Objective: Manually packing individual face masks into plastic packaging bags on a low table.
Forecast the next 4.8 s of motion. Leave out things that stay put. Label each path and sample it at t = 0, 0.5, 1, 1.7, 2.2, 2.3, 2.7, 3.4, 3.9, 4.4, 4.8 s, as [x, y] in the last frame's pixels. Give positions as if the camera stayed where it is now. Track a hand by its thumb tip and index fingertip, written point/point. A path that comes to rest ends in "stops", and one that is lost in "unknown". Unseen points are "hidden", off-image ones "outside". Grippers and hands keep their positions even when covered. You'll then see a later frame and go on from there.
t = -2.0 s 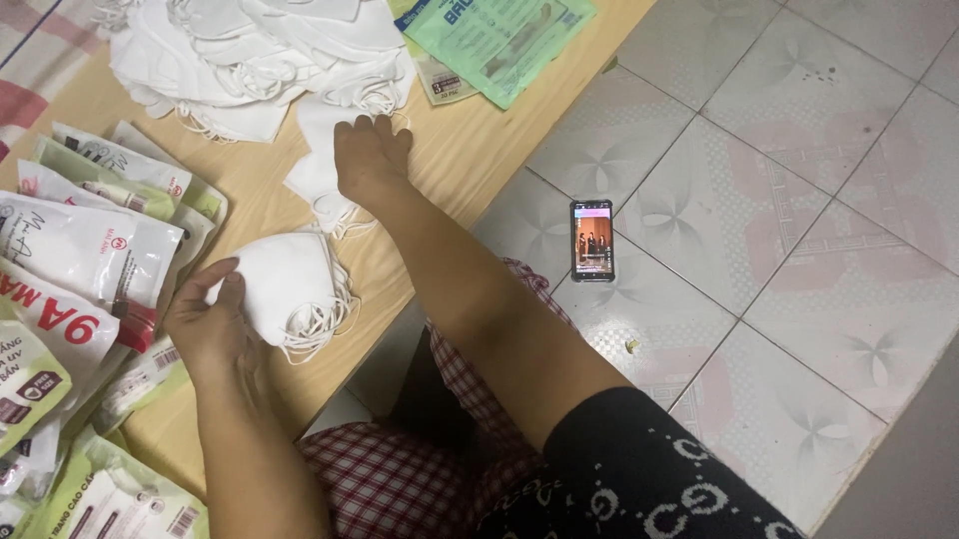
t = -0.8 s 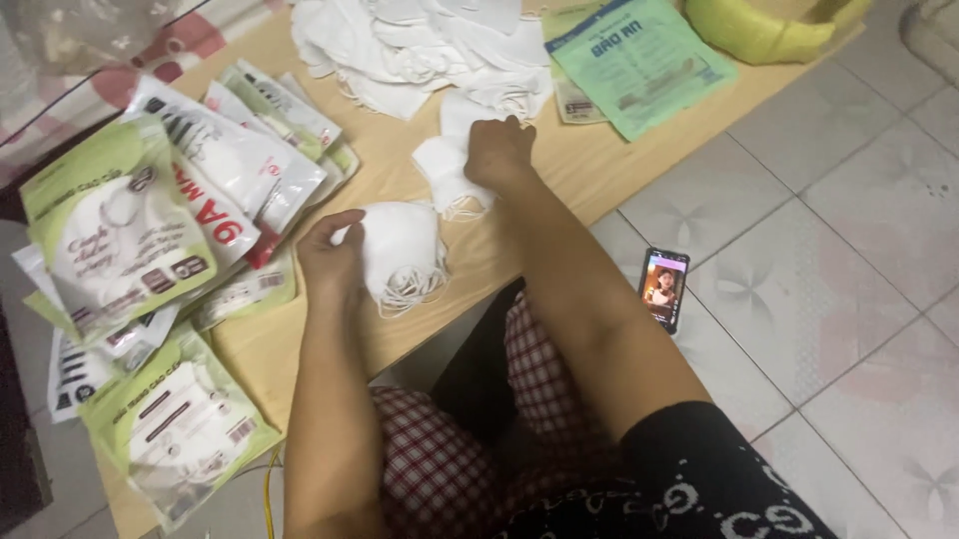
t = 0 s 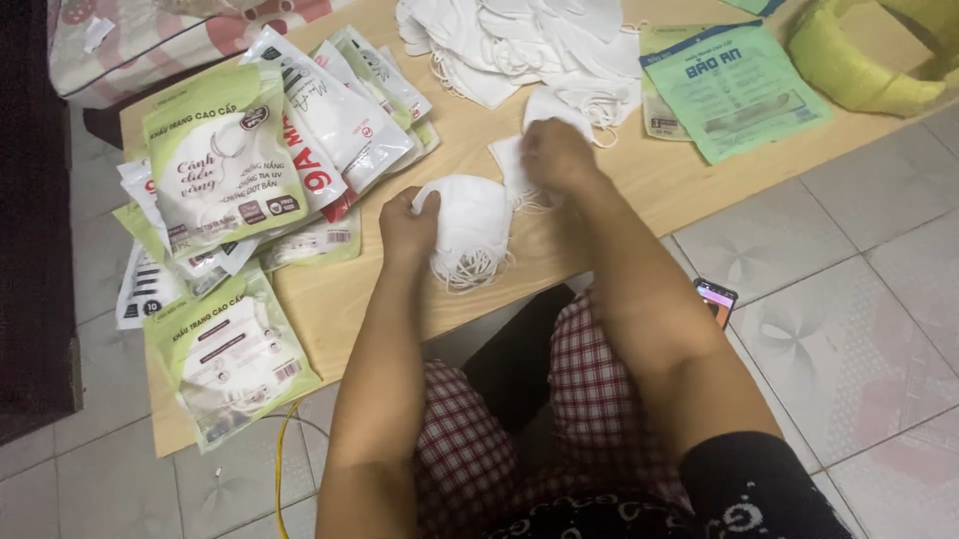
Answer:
stack of white face masks: [469, 222] [471, 216] [469, 221] [473, 213] [472, 206] [476, 206] [467, 203] [462, 198] [464, 207] [465, 220] [449, 215]
white face mask: [551, 112] [552, 132] [508, 139] hidden hidden hidden hidden hidden hidden hidden hidden
white face mask: hidden hidden hidden [555, 123] [543, 111] [543, 109] [447, 185] hidden hidden hidden hidden
white face mask: [512, 165] [512, 165] [512, 165] [512, 165] [512, 165] [512, 165] [504, 122] [506, 138] [505, 147] [487, 144] hidden
left hand: [433, 193]/[433, 192] [430, 188]/[437, 181] [425, 189]/[421, 177] [435, 187]/[400, 157] [423, 183]/[424, 165] [421, 181]/[422, 166] [410, 168]/[414, 169] [409, 178]/[408, 167] [414, 185]/[413, 167] [422, 175]/[418, 177] [405, 186]/[409, 186]
right hand: [528, 159]/[526, 154] [566, 164]/[573, 139] [543, 129]/[546, 114] [557, 165]/[571, 138] [565, 143]/[564, 121] [554, 139]/[549, 118] [528, 118]/[519, 111] [502, 154]/[512, 138] [546, 160]/[542, 154] [515, 169]/[522, 158] [496, 174]/[507, 167]

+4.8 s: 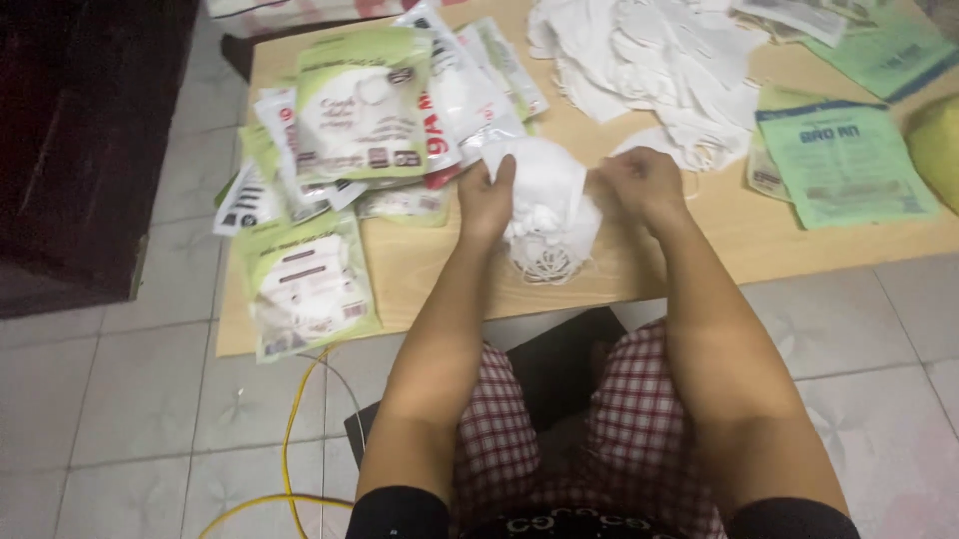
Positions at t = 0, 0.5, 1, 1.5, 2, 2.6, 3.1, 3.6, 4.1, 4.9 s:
stack of white face masks: [545, 195] [519, 195] [510, 217] [544, 213] [541, 205] [542, 184] [539, 179] [546, 181] [538, 181] [544, 195]
small bundle of white face masks: hidden [558, 248] [599, 203] [591, 180] stops
white face mask: hidden hidden hidden [661, 158] [539, 187] hidden hidden hidden hidden hidden
white face mask: hidden hidden hidden hidden hidden hidden hidden hidden [625, 162] [597, 157]
left hand: [511, 159]/[512, 160] [492, 169]/[498, 172] [465, 196]/[470, 197] [510, 193]/[507, 193] [543, 174]/[510, 189] [526, 176]/[502, 176] [525, 161]/[477, 128] [530, 168]/[514, 143] [519, 175]/[521, 167] [523, 177]/[510, 182]
right hand: [594, 173]/[604, 170] [566, 227]/[583, 188] [641, 194]/[656, 173] [691, 157]/[702, 148] [580, 187]/[589, 181] [629, 201]/[643, 193] [601, 170]/[620, 151] [612, 191]/[644, 168] [658, 165]/[665, 160] [599, 164]/[622, 144]

